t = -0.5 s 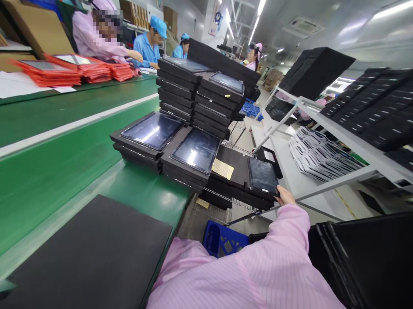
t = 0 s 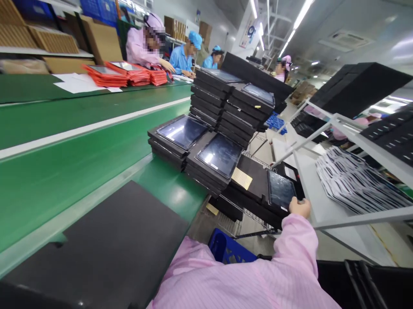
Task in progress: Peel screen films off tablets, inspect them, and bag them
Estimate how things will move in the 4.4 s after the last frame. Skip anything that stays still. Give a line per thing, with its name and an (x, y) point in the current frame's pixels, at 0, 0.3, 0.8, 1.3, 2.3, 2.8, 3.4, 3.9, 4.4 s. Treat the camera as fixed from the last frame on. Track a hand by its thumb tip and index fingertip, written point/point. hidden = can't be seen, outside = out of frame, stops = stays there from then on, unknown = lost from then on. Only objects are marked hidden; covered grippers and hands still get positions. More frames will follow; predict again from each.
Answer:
dark tablet with screen film: (282, 190) (273, 185) (273, 185) hidden hidden hidden hidden hidden hidden
right hand: (296, 194)/(302, 196) (280, 165)/(287, 159) outside unknown

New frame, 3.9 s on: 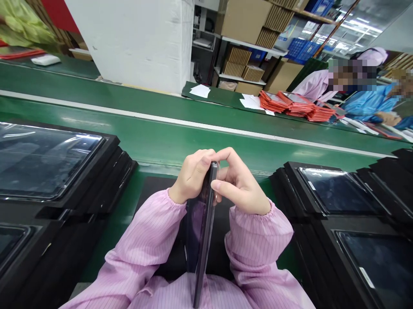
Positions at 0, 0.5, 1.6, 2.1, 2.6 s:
dark tablet with screen film: (203, 230) (205, 225) (206, 217) (181, 197) (198, 205)
left hand: (209, 154)/(212, 173) (204, 148)/(216, 151) (203, 141)/(201, 166) unknown
right hand: (208, 184)/(210, 164) (202, 177)/(209, 160) (210, 225)/(210, 155) (213, 197)/(212, 192) (230, 207)/(226, 202)

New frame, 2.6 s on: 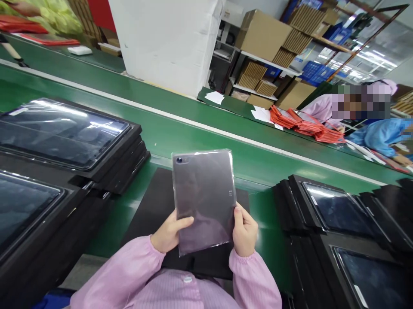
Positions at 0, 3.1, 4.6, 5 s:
dark tablet with screen film: (205, 201) hidden (268, 197) (270, 200)
stack of black foam trays with tablets: (339, 242) (339, 257) (355, 259) (354, 259)
right hand: (235, 208)/(230, 203) (292, 226)/(285, 221) (297, 240)/(299, 228) (294, 240)/(296, 228)

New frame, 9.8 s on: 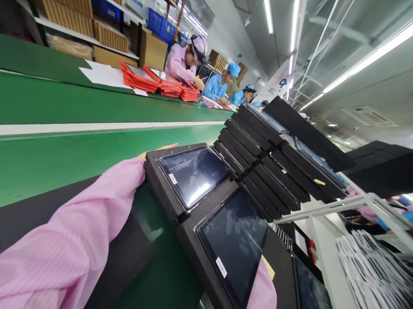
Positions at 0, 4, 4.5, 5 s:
empty black foam tray: (71, 245) (10, 274) outside outside

